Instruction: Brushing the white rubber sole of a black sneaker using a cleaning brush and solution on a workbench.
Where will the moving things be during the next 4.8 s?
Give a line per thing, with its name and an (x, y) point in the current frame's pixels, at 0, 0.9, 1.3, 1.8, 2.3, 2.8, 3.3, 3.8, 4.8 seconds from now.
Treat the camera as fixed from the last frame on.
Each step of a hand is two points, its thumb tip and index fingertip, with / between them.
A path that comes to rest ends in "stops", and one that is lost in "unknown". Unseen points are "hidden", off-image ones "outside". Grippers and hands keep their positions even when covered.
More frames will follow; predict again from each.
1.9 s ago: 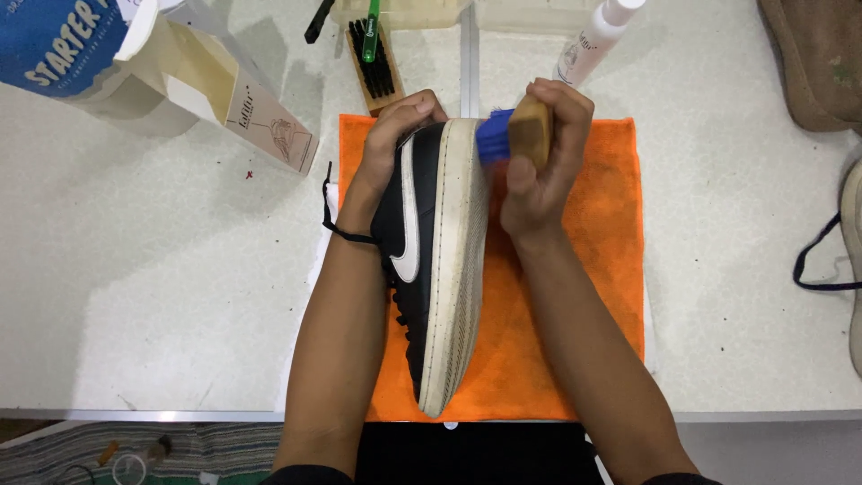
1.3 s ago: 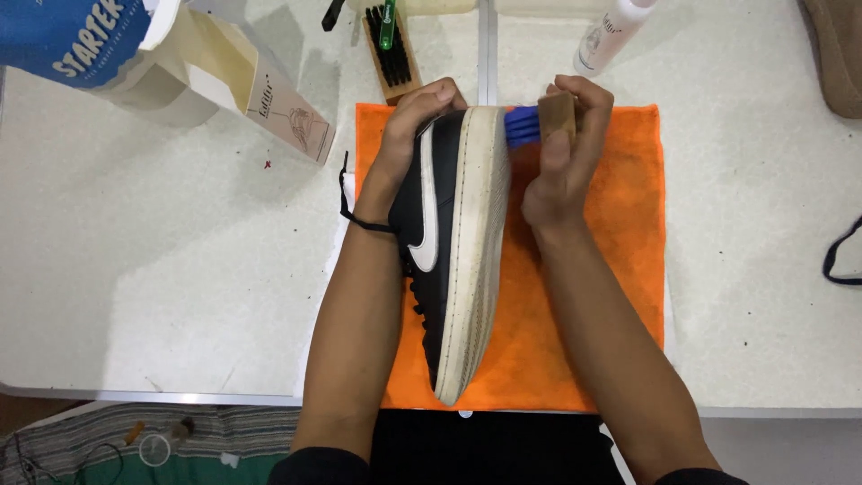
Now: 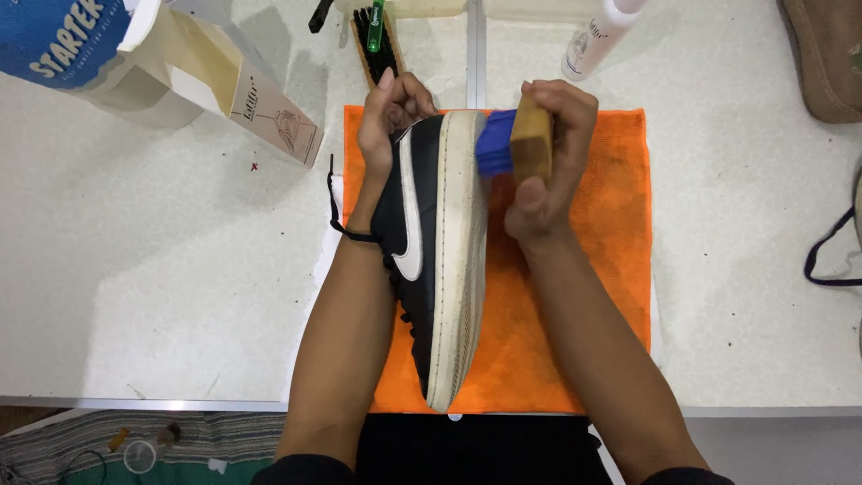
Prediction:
left hand: (389, 72)/(428, 112) (415, 88)/(412, 125) (419, 89)/(412, 126) (412, 89)/(408, 126) (411, 85)/(405, 126) (414, 81)/(409, 126) (416, 81)/(407, 127) (418, 82)/(409, 126) (433, 80)/(440, 111)
right hand: (538, 184)/(535, 100) (538, 174)/(544, 90) (545, 168)/(542, 81) (535, 161)/(540, 88) (532, 138)/(543, 91) (535, 132)/(548, 94) (536, 168)/(543, 94) (539, 170)/(540, 85) (523, 158)/(541, 90)

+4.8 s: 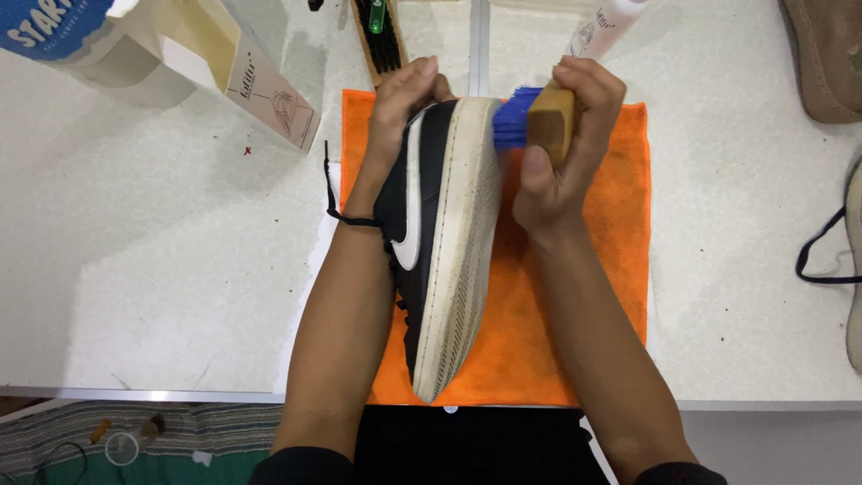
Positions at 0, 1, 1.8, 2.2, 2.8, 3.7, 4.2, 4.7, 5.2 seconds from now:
wooden brush with blue bristles: (537, 120) (529, 120) (509, 153) (497, 163) (496, 120) (484, 87) (506, 125) (490, 150) (460, 187)
left hand: (439, 64)/(445, 98) (434, 61)/(470, 108) (441, 47)/(462, 113) (452, 53)/(458, 113) (468, 62)/(449, 122) (466, 69)/(444, 118) (471, 68)/(445, 124) (459, 69)/(453, 116) (457, 68)/(442, 113)
right hand: (536, 146)/(554, 77) (525, 129)/(546, 70) (472, 211)/(523, 96) (472, 236)/(487, 122) (458, 165)/(483, 82) (456, 131)/(475, 49) (482, 191)/(502, 82) (468, 211)/(476, 107) (460, 261)/(439, 148)

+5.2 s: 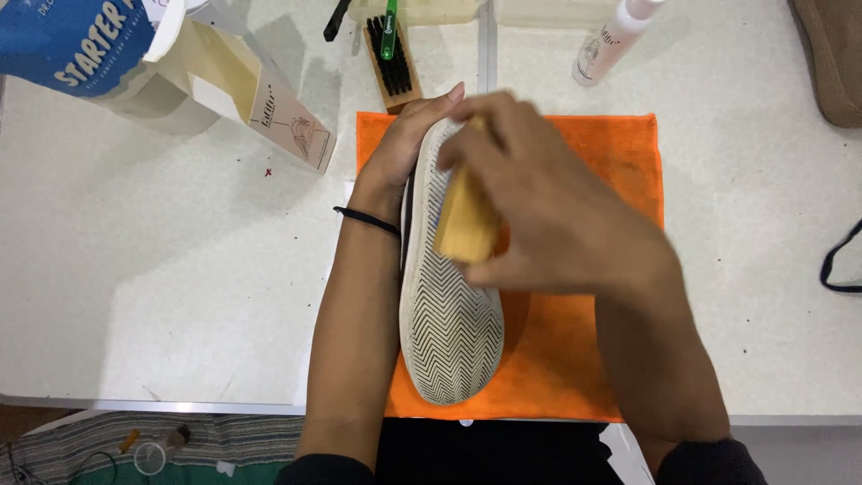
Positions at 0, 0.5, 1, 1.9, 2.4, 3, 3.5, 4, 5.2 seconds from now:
wooden brush with blue bristles: (469, 202) (451, 221) (456, 195) (475, 169) (483, 155) (499, 145) (499, 126) (480, 121) (488, 128)
left hand: (464, 88)/(451, 131) (467, 88)/(441, 137) (460, 106)/(455, 137) (472, 91)/(459, 134) (469, 93)/(458, 133) (472, 94)/(461, 134) (470, 94)/(472, 133) (466, 101)/(450, 138) (472, 98)/(485, 126)
right hand: (470, 273)/(447, 165) (453, 283)/(421, 173) (455, 256)/(435, 142) (471, 225)/(476, 118) (469, 216)/(474, 120) (476, 200)/(491, 106) (471, 178)/(499, 84) (451, 169)/(478, 77) (466, 197)/(474, 86)

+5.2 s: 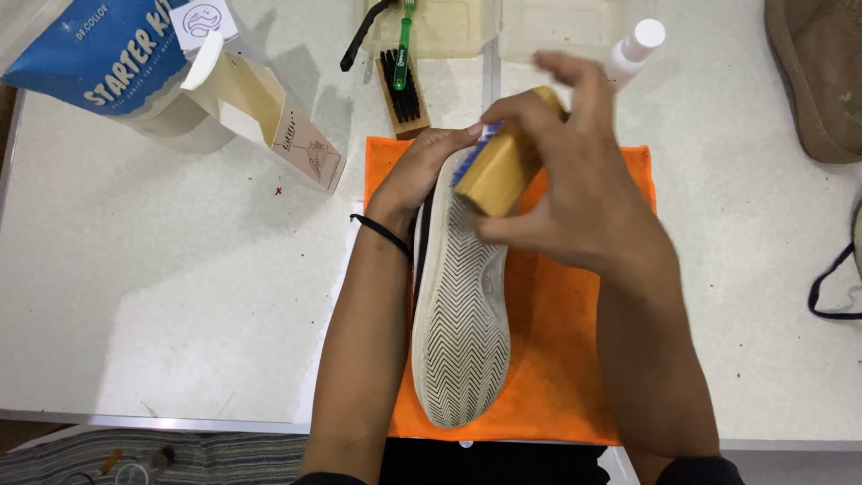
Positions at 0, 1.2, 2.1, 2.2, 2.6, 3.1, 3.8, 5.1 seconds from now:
wooden brush with blue bristles: (500, 160) (468, 203) (476, 189) (465, 230) (477, 188) (481, 185) (485, 223) (496, 212)
left hand: (481, 129)/(492, 155) (467, 131)/(461, 159) (468, 133)/(451, 162) (459, 135)/(484, 129) (472, 129)/(470, 161) (481, 128)/(484, 168) (480, 128)/(459, 174) (475, 123)/(465, 164)
right hand: (477, 224)/(488, 122) (455, 266)/(441, 172) (458, 247)/(444, 152) (468, 295)/(428, 190) (457, 241)/(461, 145) (465, 233)/(479, 136) (480, 275)/(486, 175) (490, 259)/(506, 170)

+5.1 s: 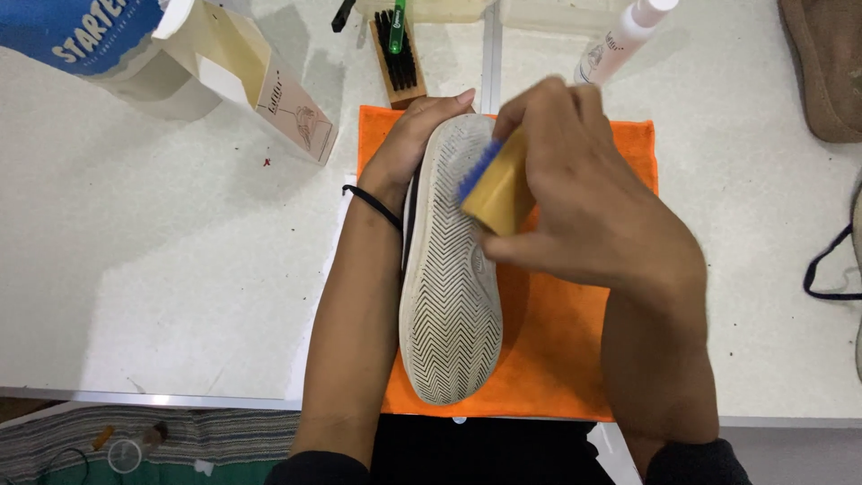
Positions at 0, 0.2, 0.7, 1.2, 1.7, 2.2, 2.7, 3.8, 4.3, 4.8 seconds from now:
wooden brush with blue bristles: (496, 185) (493, 179) (494, 191) (473, 205) (479, 220) (476, 182) (468, 161) (477, 132) (473, 157) (465, 174)
left hand: (475, 92)/(464, 136) (469, 92)/(456, 136) (472, 95)/(453, 138) (472, 95)/(453, 138) (477, 95)/(469, 141) (473, 94)/(485, 130) (469, 101)/(469, 129) (466, 101)/(461, 132) stops
right hand: (488, 234)/(507, 140) (486, 233)/(501, 132) (488, 250)/(506, 156) (470, 257)/(479, 165) (478, 274)/(479, 181) (458, 250)/(466, 112) (448, 226)/(470, 96) (449, 202)/(494, 84) (452, 230)/(482, 111) (445, 248)/(458, 117)

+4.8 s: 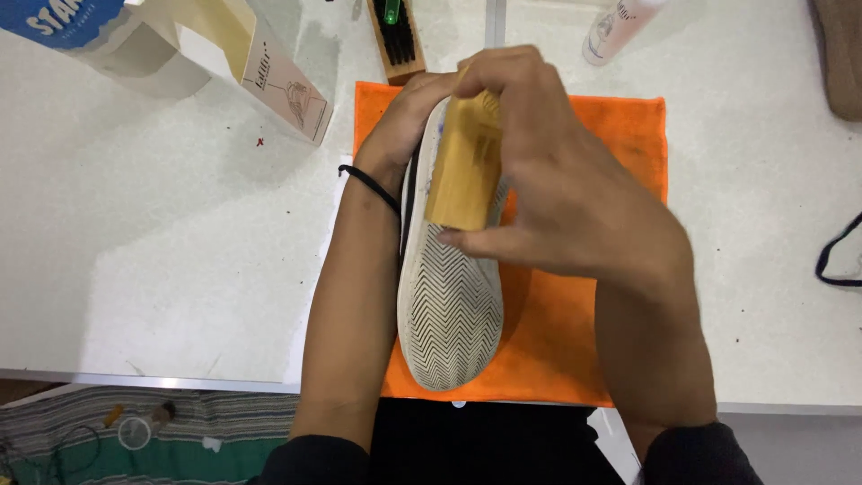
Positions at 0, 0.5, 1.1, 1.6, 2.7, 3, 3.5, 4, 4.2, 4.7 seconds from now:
wooden brush with blue bristles: (466, 154) (469, 136) (487, 101) (478, 132) (521, 175) (511, 183) (521, 182) (512, 180) (526, 169) (524, 185)
left hand: (471, 77)/(462, 106) (469, 83)/(467, 114) (474, 78)/(466, 113) (474, 75)/(476, 113) (477, 72)/(459, 119) (474, 70)/(454, 115) (478, 72)/(457, 122) (480, 70)/(461, 120) (485, 74)/(471, 115) (477, 80)/(477, 115)
right hand: (445, 231)/(458, 91) (443, 209)/(474, 76) (452, 173)/(501, 35) (443, 210)/(492, 53) (492, 251)/(523, 156) (484, 264)/(497, 162) (492, 257)/(512, 154) (506, 267)/(500, 162) (513, 241)/(526, 148) (472, 257)/(527, 152)

